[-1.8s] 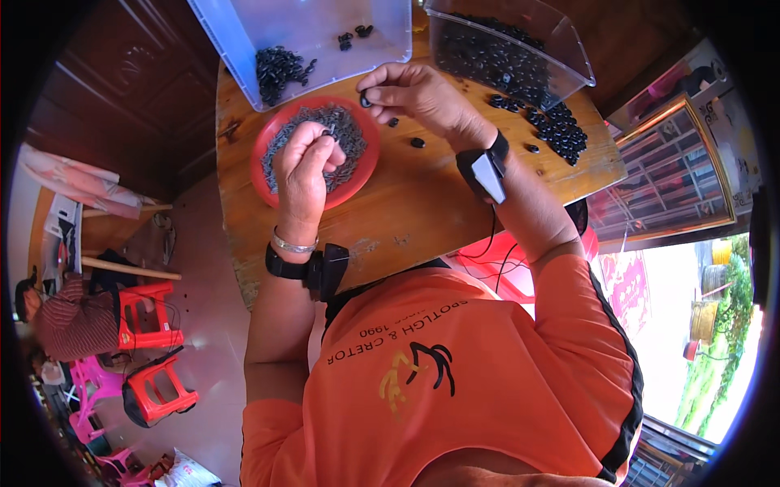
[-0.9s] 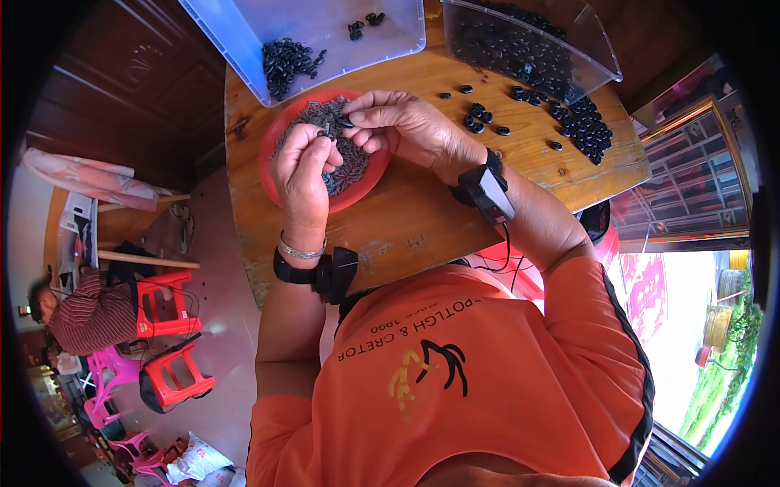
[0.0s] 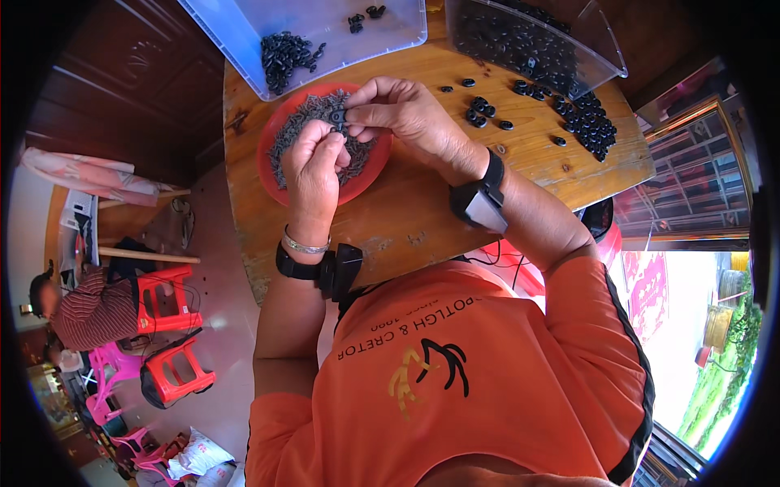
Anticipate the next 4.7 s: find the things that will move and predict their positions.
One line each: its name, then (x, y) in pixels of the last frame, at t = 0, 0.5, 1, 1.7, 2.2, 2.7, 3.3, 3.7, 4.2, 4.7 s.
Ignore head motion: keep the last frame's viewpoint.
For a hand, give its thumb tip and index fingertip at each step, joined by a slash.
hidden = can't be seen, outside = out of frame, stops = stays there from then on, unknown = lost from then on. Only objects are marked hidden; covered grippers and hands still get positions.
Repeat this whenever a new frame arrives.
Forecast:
left hand: (337, 134)/(342, 142) (334, 135)/(336, 143) (316, 133)/(327, 134) (337, 135)/(340, 145) (339, 137)/(342, 146) (338, 137)/(341, 146) (335, 134)/(339, 146) (337, 133)/(341, 145) (338, 134)/(339, 147) (335, 134)/(337, 153)
right hand: (356, 112)/(348, 106) (353, 117)/(341, 106) (346, 134)/(335, 129) (356, 111)/(347, 107) (356, 115)/(346, 108) (354, 122)/(344, 116) (351, 130)/(340, 122) (350, 130)/(341, 116) (351, 132)/(340, 118) (349, 140)/(338, 125)

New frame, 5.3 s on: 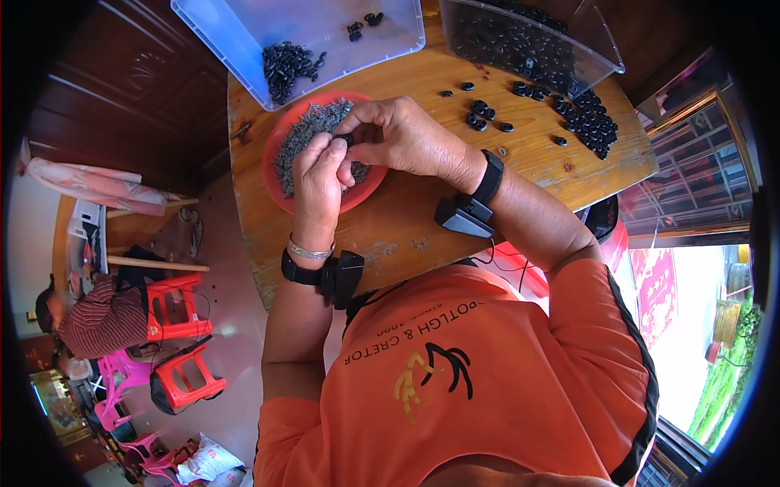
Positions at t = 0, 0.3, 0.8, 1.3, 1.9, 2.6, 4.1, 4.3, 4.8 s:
black oval plastic shell: (344, 140) (348, 141) (345, 147) (357, 103) hidden hidden hidden hidden hidden
small black plastic insert: (446, 94) (446, 94) (446, 94) (444, 93) (441, 93) (363, 139) hidden hidden hidden
left hand: (339, 138)/(346, 156) (335, 137)/(346, 157) (331, 139)/(347, 152) (326, 136)/(345, 147) (337, 137)/(350, 148) (366, 146)/(368, 154) (306, 133)/(318, 143) (303, 134)/(314, 147) (307, 134)/(320, 144)
right hand: (352, 157)/(344, 140) (350, 157)/(342, 139) (351, 158)/(343, 144) (371, 108)/(366, 93) (449, 85)/(447, 80) (371, 132)/(372, 135) (354, 133)/(349, 126) (354, 154)/(348, 144) (346, 133)/(337, 129)

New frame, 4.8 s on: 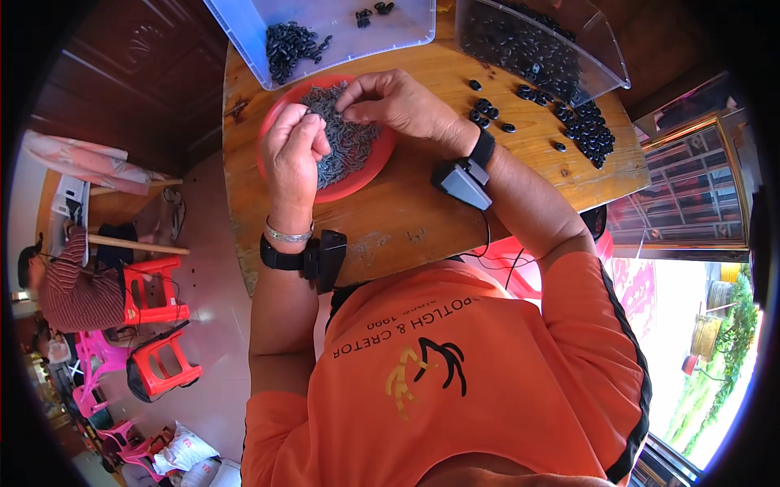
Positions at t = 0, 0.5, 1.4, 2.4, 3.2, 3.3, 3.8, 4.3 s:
small black plastic insert: hidden (331, 118) hidden (344, 121) (348, 125) (348, 125) hidden hidden
black oval plastic shell: (474, 85) (474, 85) (474, 85) (474, 85) (474, 85) (474, 85) (467, 79) (460, 74)
left hand: (311, 114)/(323, 125) (331, 121)/(336, 131) (318, 117)/(326, 128) (344, 128)/(340, 134) (350, 130)/(352, 135) (349, 132)/(351, 137) (341, 124)/(345, 137) (343, 123)/(346, 136)
right hand: (349, 117)/(340, 112) (352, 120)/(341, 113) (349, 121)/(342, 114) (361, 120)/(353, 110) (358, 122)/(352, 112) (360, 123)/(352, 110) (474, 75)/(477, 68) (463, 72)/(460, 72)

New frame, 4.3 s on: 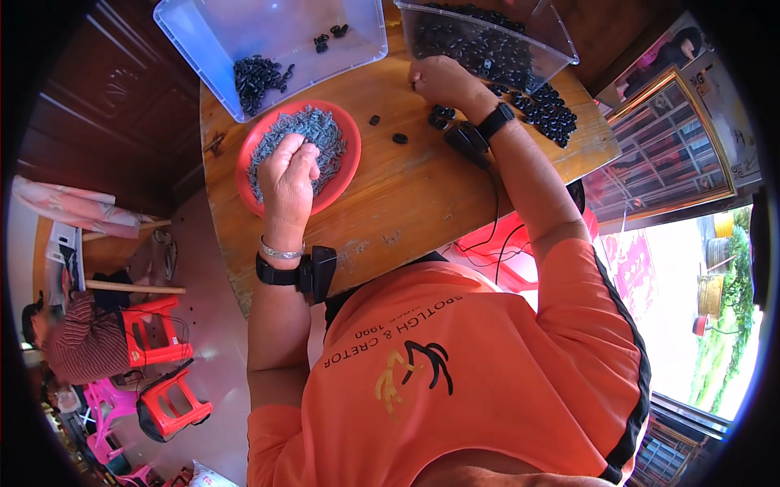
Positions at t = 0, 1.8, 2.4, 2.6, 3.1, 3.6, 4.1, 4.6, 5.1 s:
black oval plastic shell: (414, 83) (317, 121) (312, 134) (310, 138) (310, 141) (315, 144) hidden hidden hidden
left hand: (309, 145)/(314, 157) (305, 144)/(312, 149) (309, 146)/(315, 155) (308, 147)/(313, 159) (305, 144)/(316, 159) (302, 142)/(319, 142) (300, 146)/(320, 148) (297, 139)/(315, 144) (291, 139)/(307, 146)
right hand: (417, 81)/(415, 81) (332, 123)/(316, 115) (323, 136)/(312, 129) (321, 139)/(311, 135) (320, 144)/(310, 137) (318, 160)/(305, 139) (320, 159)/(314, 145) outside (382, 122)/(378, 117)

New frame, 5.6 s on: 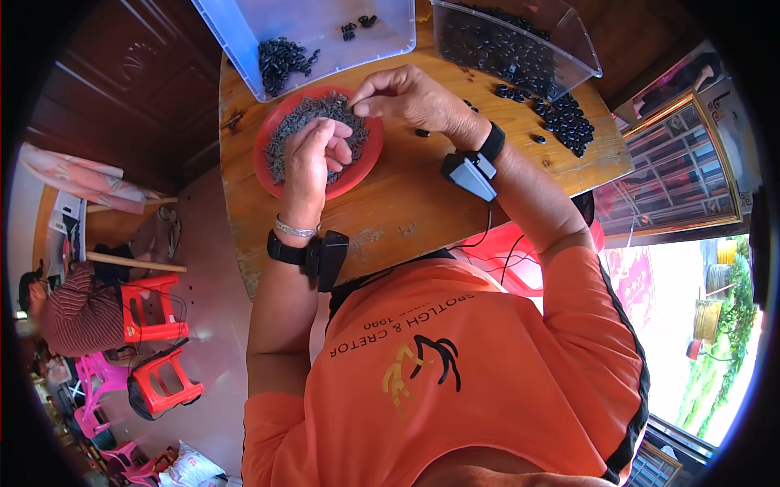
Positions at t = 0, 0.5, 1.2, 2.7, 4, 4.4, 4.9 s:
small black plastic insert: (351, 108) (326, 123) hidden (322, 123) (327, 125) (315, 120) (324, 124)
left hand: (325, 121)/(344, 133) (320, 124)/(328, 130) (301, 118)/(313, 123) (322, 130)/(321, 136) (328, 132)/(329, 138) (314, 127)/(320, 129) (322, 127)/(326, 135)
right hand: (360, 110)/(356, 110) (337, 124)/(327, 118) (336, 130)/(327, 118) (341, 106)/(338, 110) (335, 123)/(333, 122) (456, 73)/(457, 66) (487, 126)/(486, 117)

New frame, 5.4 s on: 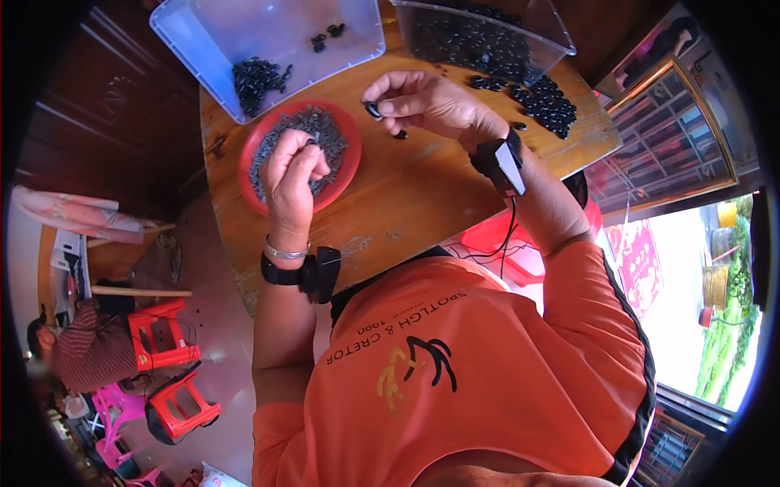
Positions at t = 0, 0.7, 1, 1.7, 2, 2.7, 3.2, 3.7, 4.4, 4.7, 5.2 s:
black oval plastic shell: (373, 110) (316, 124) (318, 122) (317, 125) (313, 133) (315, 135) (311, 137) (313, 140) (348, 70) (371, 31) hidden
left hand: (310, 146)/(316, 150) (308, 146)/(310, 152) (311, 146)/(313, 152) (311, 147)/(312, 151) (312, 147)/(313, 153) (315, 148)/(310, 156) (312, 146)/(312, 161) (310, 142)/(318, 156) (302, 145)/(321, 142) (288, 171)/(311, 163) outside
right hand: (383, 109)/(369, 104) (329, 120)/(314, 115) (329, 122)/(320, 118) (327, 126)/(319, 122) (325, 135)/(316, 130) (326, 133)/(316, 129) (322, 144)/(313, 135) (322, 160)/(314, 144) (321, 159)/(316, 144) (378, 44)/(375, 29) (416, 92)/(412, 81)

